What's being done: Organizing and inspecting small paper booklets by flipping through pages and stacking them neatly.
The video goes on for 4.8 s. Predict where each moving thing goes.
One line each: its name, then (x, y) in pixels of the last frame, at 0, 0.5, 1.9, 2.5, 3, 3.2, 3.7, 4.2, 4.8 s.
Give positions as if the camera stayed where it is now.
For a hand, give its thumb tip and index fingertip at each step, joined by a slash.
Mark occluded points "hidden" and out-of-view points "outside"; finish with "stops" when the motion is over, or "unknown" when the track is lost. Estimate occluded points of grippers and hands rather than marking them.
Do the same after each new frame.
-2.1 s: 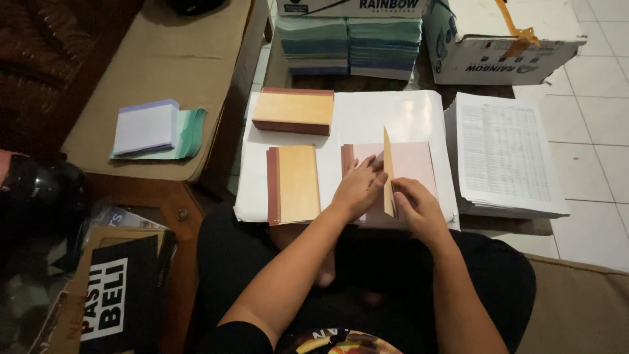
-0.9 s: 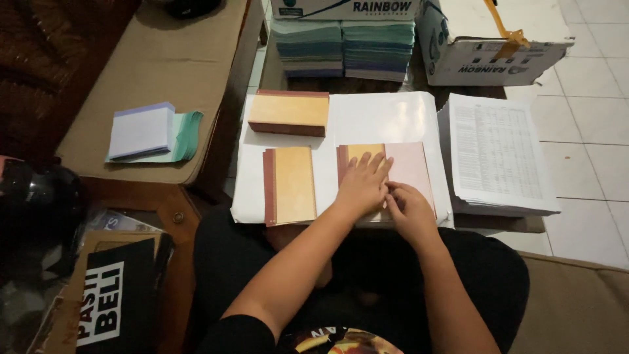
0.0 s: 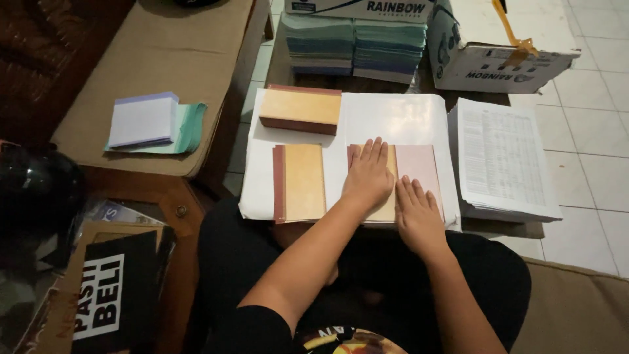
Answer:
yellow and pink paper sheet: (376, 182) (378, 184) (377, 182) (368, 191) (302, 175) stops
left hand: (384, 173)/(385, 146) (384, 173)/(383, 146) (399, 162)/(392, 142) (379, 222)/(390, 198) (316, 210)/(328, 179) (361, 222)/(357, 178) (400, 194)/(393, 163) stops
right hand: (399, 209)/(398, 182) (395, 175)/(392, 152) (415, 204)/(399, 188) (417, 184)/(405, 177) (417, 187)/(407, 179) (417, 187)/(408, 180) (414, 188)/(408, 181) (418, 194)/(439, 186) (418, 196)/(440, 175)

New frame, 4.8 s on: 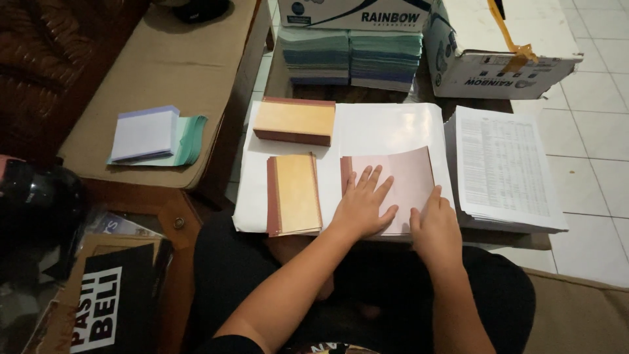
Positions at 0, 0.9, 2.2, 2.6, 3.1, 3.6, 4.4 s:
yellow and pink paper sheet: (392, 193) (394, 190) (367, 196) (369, 196) (367, 196) (365, 196) (370, 204)
left hand: (396, 208)/(390, 179) (390, 184)/(385, 198) (380, 178)/(383, 158) (378, 177)/(377, 156) (377, 177)/(383, 159) (378, 176)/(385, 160) (390, 263)/(396, 211)
right hand: (415, 210)/(438, 189) (388, 216)/(404, 183) (392, 198)/(384, 169) (401, 221)/(391, 189) (391, 197)/(387, 171) (393, 206)/(380, 180) (411, 205)/(410, 179)

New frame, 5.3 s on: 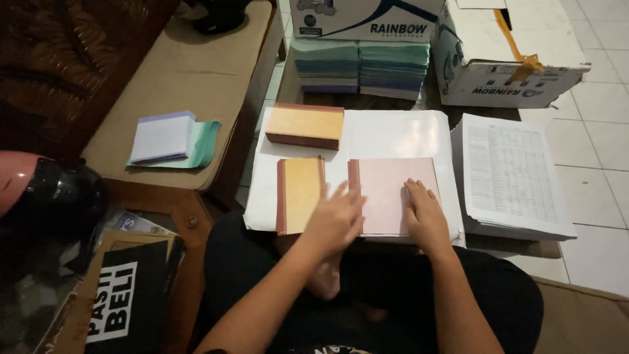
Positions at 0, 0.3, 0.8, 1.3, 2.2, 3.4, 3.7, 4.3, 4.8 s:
yellow and pink paper sheet: (394, 197) (394, 197) (394, 194) (390, 192) (388, 187) (379, 189) (374, 193) stops
left hand: (365, 219)/(366, 198) (384, 243)/(401, 208) (397, 240)/(403, 212) (397, 213)/(399, 190) (385, 191)/(390, 194) (374, 191)/(368, 154) (372, 197)/(380, 175) (382, 190)/(387, 170) (385, 177)/(388, 158)
right hand: (411, 207)/(405, 184) (417, 202)/(412, 183) (436, 208)/(439, 194) (430, 212)/(432, 186) (405, 222)/(395, 189) (391, 212)/(387, 188) (401, 220)/(386, 192) (397, 210)/(384, 184) (404, 218)/(388, 188)

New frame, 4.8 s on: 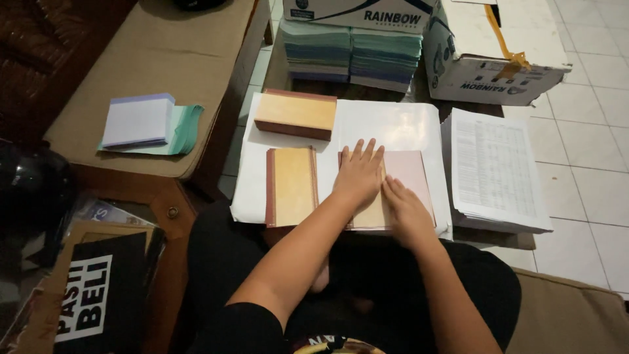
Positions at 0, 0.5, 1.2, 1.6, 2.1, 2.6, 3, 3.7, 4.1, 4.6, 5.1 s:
yellow and pink paper sheet: (365, 189) (363, 188) (363, 188) (368, 188) (369, 193) (303, 181) stops
yellow and pink paper sheet: hidden hidden hidden hidden (400, 177) (400, 177) (400, 177) (404, 181) (403, 177) (399, 176) (380, 180)
left hand: (379, 169)/(382, 150) (375, 166)/(379, 148) (376, 164)/(382, 148) (389, 156)/(383, 137) (385, 249)/(395, 201) (317, 209)/(327, 183) (352, 213)/(348, 189) (386, 197)/(386, 174) (372, 179)/(380, 180) (380, 180)/(383, 182) (358, 187)/(360, 153)
right hand: (396, 210)/(381, 181) (390, 212)/(382, 183) (384, 179)/(380, 155) (393, 216)/(389, 189) (404, 189)/(398, 186) (396, 193)/(391, 186) (394, 196)/(390, 186) (408, 199)/(428, 187) (379, 209)/(385, 181) (376, 207)/(386, 178) (372, 202)/(380, 178)

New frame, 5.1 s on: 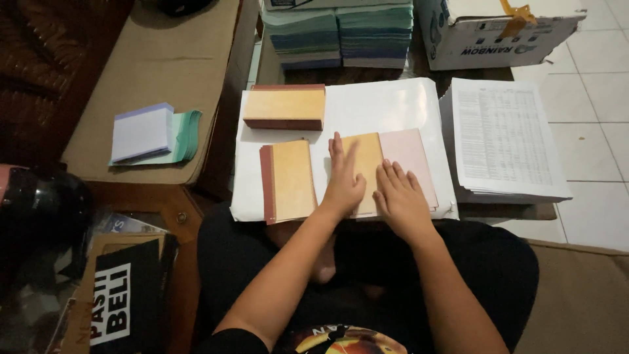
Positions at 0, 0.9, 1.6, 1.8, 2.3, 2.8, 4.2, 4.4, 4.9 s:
yellow and pink paper sheet: (364, 174) (367, 178) (368, 183) (367, 184) (367, 179) (366, 175) (291, 181) stops
left hand: (358, 178)/(356, 143) (383, 162)/(384, 140) (383, 164)/(387, 142) (380, 162)/(384, 142) (380, 162)/(383, 139) (379, 160)/(382, 137) (386, 193)/(384, 171) (392, 202)/(388, 171) (397, 220)/(394, 175)
right hand: (374, 193)/(379, 167) (388, 192)/(386, 167) (401, 203)/(386, 172) (389, 177)/(383, 152) (398, 196)/(386, 168) (393, 176)/(388, 153) (419, 183)/(436, 167) (411, 187)/(434, 167) (426, 180)/(432, 158)

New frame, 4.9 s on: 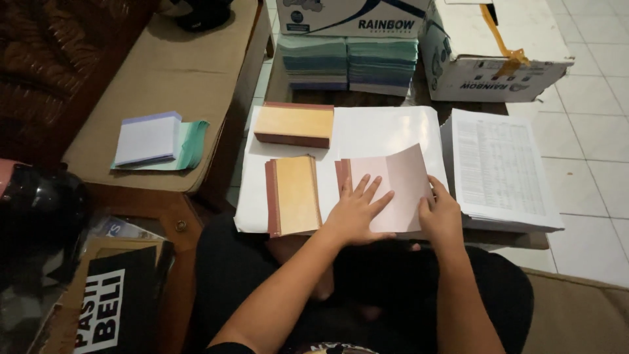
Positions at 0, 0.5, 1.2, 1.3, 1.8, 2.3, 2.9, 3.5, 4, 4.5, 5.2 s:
yellow and pink paper sheet: (390, 193) (372, 194) (366, 196) (368, 198) (369, 197) (368, 196) (369, 195) (358, 206) (285, 194) stops
yellow and pink paper sheet: hidden hidden hidden hidden hidden hidden hidden (385, 187) (380, 192) (381, 191) (372, 190)
left hand: (394, 239)/(393, 193) (368, 205)/(375, 190) (372, 202)/(376, 178) (374, 200)/(377, 175) (389, 177)/(392, 161) (387, 176)/(390, 160) (384, 174)/(388, 160) (362, 234)/(379, 207) (336, 234)/(308, 185) (363, 209)/(356, 181) (348, 201)/(354, 178)
right hand: (424, 200)/(429, 179) (387, 211)/(380, 189) (388, 191)/(381, 167) (389, 195)/(380, 169) (392, 213)/(388, 186) (392, 229)/(390, 199) (390, 199)/(389, 174) (386, 193)/(392, 179) (391, 207)/(425, 188) (385, 213)/(418, 178) (401, 195)/(385, 186)

